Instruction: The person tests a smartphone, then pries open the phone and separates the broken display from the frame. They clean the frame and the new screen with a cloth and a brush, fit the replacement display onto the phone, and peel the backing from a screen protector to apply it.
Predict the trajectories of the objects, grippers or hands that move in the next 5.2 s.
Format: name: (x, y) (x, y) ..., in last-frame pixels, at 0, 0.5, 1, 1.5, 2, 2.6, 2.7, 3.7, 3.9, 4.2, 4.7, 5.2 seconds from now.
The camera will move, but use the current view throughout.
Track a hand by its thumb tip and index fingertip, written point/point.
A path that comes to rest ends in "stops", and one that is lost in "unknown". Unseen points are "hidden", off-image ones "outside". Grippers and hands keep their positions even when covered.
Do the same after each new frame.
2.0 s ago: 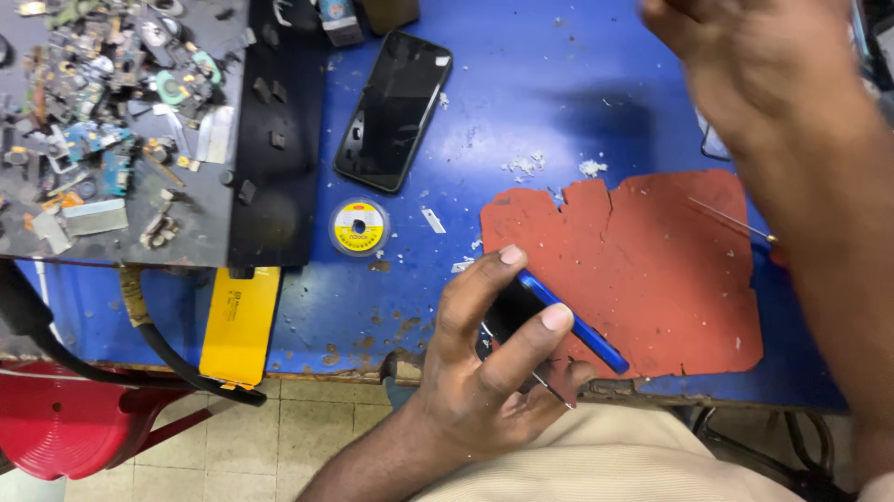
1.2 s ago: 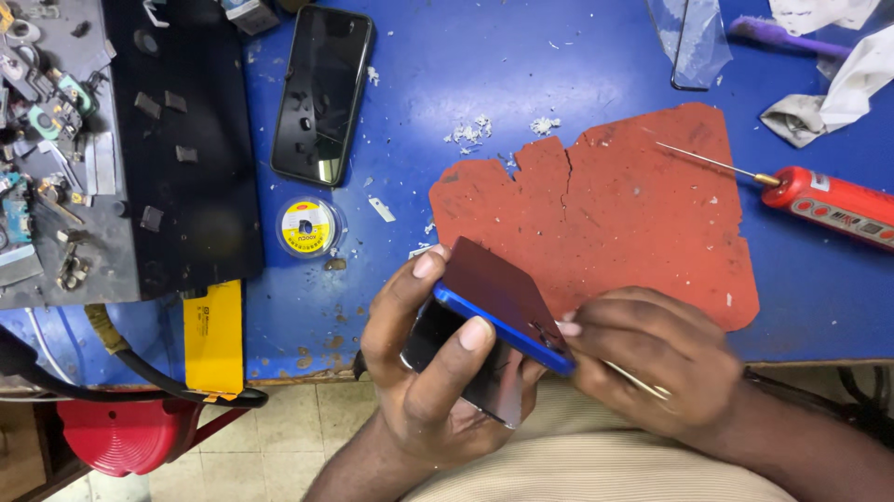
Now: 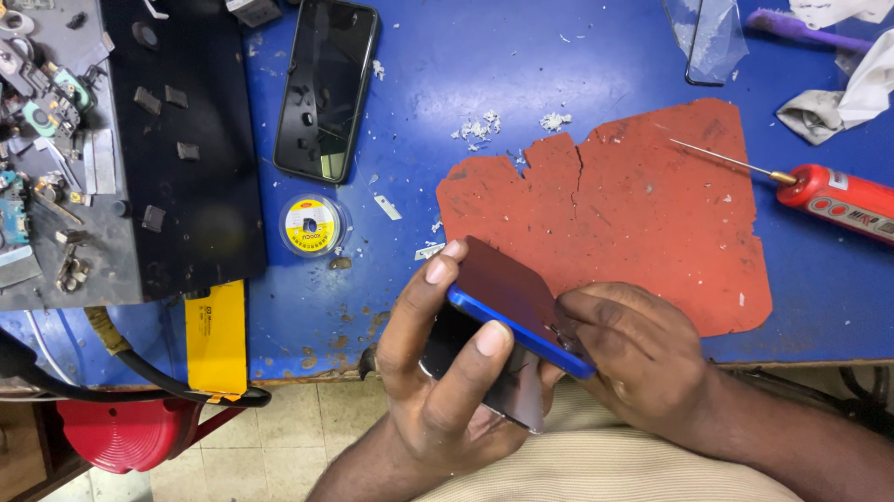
blue smartphone frame: (520, 307) (520, 307) (508, 303) (504, 303) (496, 300) (491, 298) stops
phone display panel: (489, 374) (489, 375) (478, 371) (477, 371) (474, 369) (470, 366) stops
left hand: (563, 355)/(496, 330) (565, 356)/(496, 332) (549, 345)/(476, 322) (544, 350)/(474, 321) (535, 348)/(463, 315) (536, 347)/(456, 311) (537, 346)/(454, 311) (539, 340)/(452, 306) stops
right hand: (552, 344)/(572, 322) (554, 352)/(572, 323) (555, 348)/(582, 332) (562, 341)/(575, 327) (551, 345)/(565, 320) (554, 341)/(562, 314) (554, 342)/(564, 316) (559, 338)/(564, 309) (553, 338)/(561, 306) (556, 338)/(560, 307) (550, 339)/(563, 313) (554, 339)/(565, 316)

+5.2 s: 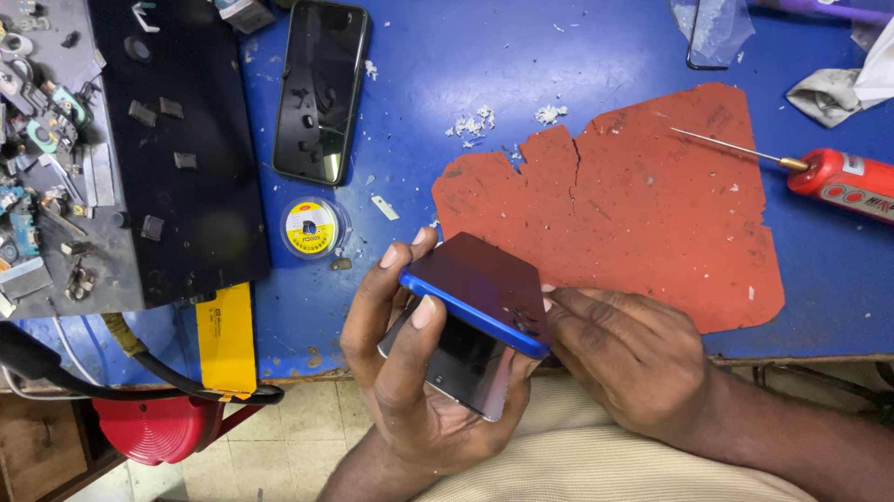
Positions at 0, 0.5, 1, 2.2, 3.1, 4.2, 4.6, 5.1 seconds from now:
blue smartphone frame: (478, 291) (479, 293) (481, 293) (649, 220) (611, 248) stops
phone display panel: (454, 361) (456, 363) (456, 365) (499, 293) (442, 323) (464, 315) (471, 317) (463, 320)
small white cloth: (877, 70) (877, 70) (877, 70) (877, 70) (877, 70) (499, 243) (502, 263) (514, 283)
left hand: (531, 336)/(428, 304) (531, 339)/(426, 303) (534, 343)/(430, 307) (543, 341)/(477, 249) (508, 363)/(429, 227) (526, 353)/(450, 227) stops
right hand: (553, 335)/(561, 312) (555, 338)/(562, 311) (556, 340)/(559, 311) (652, 310)/(671, 147) outside (560, 294)/(519, 248) (564, 313)/(528, 268) (564, 314)/(536, 285)

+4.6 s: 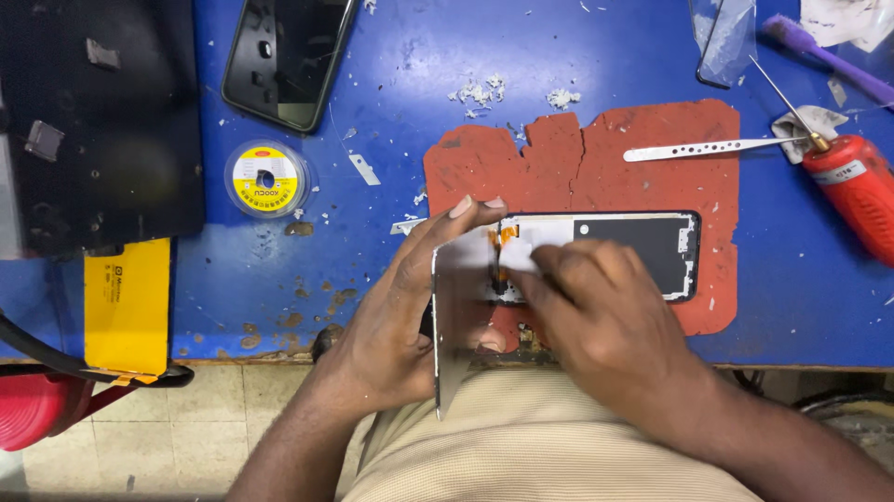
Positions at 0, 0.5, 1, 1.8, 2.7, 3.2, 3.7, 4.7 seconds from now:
phone display panel: (465, 310) (454, 312) (443, 307) (445, 307) (455, 308) (440, 316) (389, 322) (407, 336)
small white cloth: (518, 255) (526, 280) (517, 289) (574, 225) (538, 274) (731, 268) (846, 256) (794, 248)
left hand: (510, 349)/(459, 211) (504, 347)/(460, 209) (507, 342)/(465, 215) (507, 340)/(457, 212) (509, 344)/(462, 210) (502, 351)/(461, 213) (439, 271)/(433, 235) (374, 293)/(419, 289)
right hand: (544, 312)/(517, 261) (544, 313)/(523, 281) (526, 328)/(517, 298) (590, 289)/(574, 238) (552, 318)/(532, 288) (762, 302)/(732, 277) (860, 266)/outside (820, 293)/(804, 271)

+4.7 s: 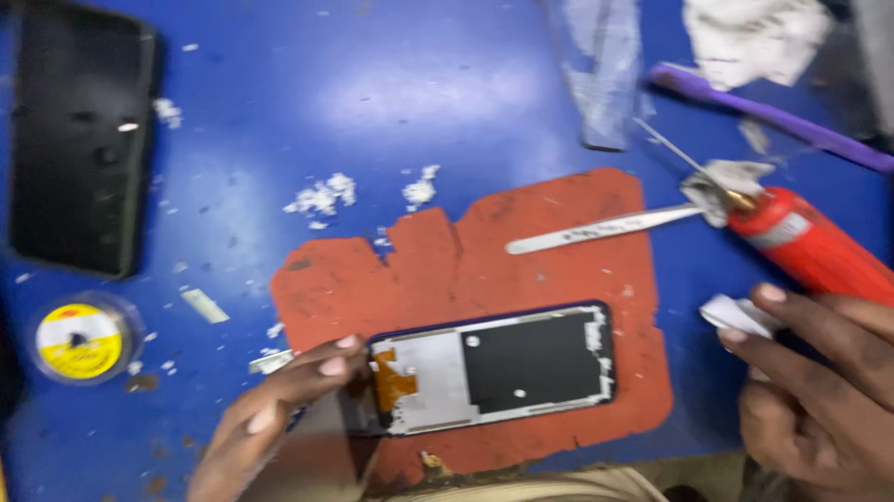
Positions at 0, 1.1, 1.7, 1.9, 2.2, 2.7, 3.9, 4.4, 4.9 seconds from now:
phone display panel: (319, 453) (308, 493) (333, 488) (331, 497) (306, 496) (279, 494) outside outside outside
small white cloth: (736, 315) (737, 335) stops
purple toothbrush: (775, 119) hidden (561, 325) (752, 313) (531, 346) (659, 340) (683, 417) (681, 461) (655, 469)
left hand: (270, 413)/(336, 386) (409, 456)/(321, 342) (404, 451)/(323, 343) (405, 447)/(318, 345) (418, 427)/(318, 317) (412, 431)/(312, 322) (415, 429)/(292, 330) (414, 432)/(280, 344) (411, 429)/(281, 344)
right hand: (777, 357)/(754, 335) (693, 209)/(705, 155) (588, 347)/(613, 333) (721, 316)/(745, 303) (582, 352)/(619, 349) (689, 349)/(731, 341) (704, 397)/(750, 390) (704, 451)/(727, 419) (632, 461)/(647, 420)

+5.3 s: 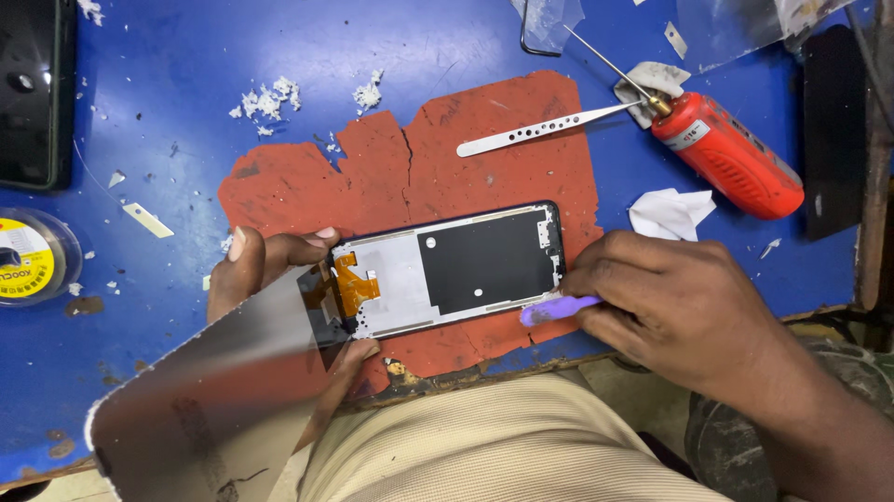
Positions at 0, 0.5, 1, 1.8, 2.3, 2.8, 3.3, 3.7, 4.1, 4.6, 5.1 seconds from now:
phone display panel: (217, 397) (220, 397) (228, 398) (302, 400) (244, 400) (274, 384) (267, 353) (241, 354) (239, 354) (241, 364) (222, 395)
purple toothbrush: (573, 305) (608, 278) (563, 299) (411, 323) (615, 204) (613, 197) (610, 189) stops
left hand: (379, 337)/(241, 228) (380, 336)/(242, 219) (380, 333)/(260, 222) (360, 353)/(260, 219) (350, 368)/(262, 225) (353, 395)/(228, 249) (355, 380)/(247, 223) (339, 339)/(205, 232) (346, 349)/(210, 231) (366, 374)/(214, 226) (356, 375)/(209, 239)
right hand: (578, 318)/(572, 288) (594, 296)/(604, 265) (601, 318)/(604, 289) (497, 344)/(476, 316) (604, 273)/(585, 215) unknown

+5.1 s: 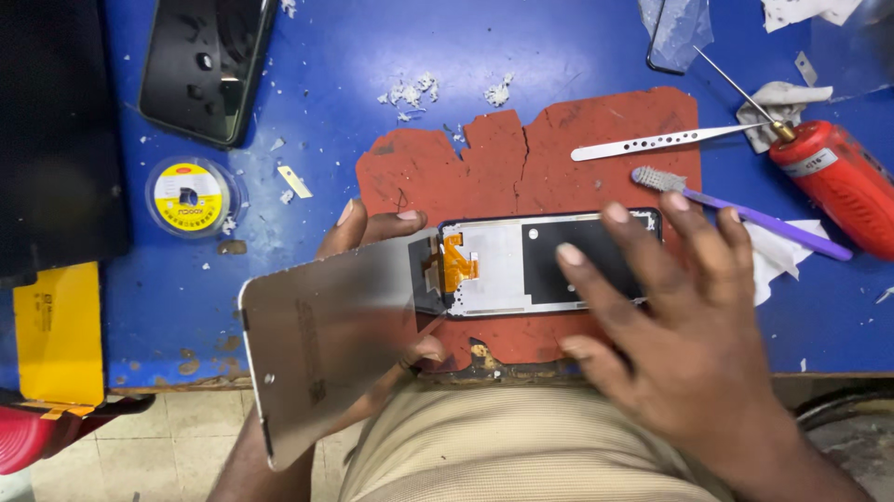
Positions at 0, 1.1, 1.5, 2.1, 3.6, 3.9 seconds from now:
phone display panel: (339, 342) (349, 357) (333, 357) (345, 343) (375, 301) (365, 297)
left hand: (449, 349)/(351, 204) (445, 360)/(362, 207) (441, 336)/(388, 216) (450, 353)/(391, 230) (440, 352)/(376, 230) (428, 336)/(370, 223)
right hand: (574, 332)/(577, 257) (532, 360)/(520, 306) (646, 310)/(666, 301) (669, 293)/(701, 270) (573, 304)/(609, 213) (420, 436)/(403, 293)

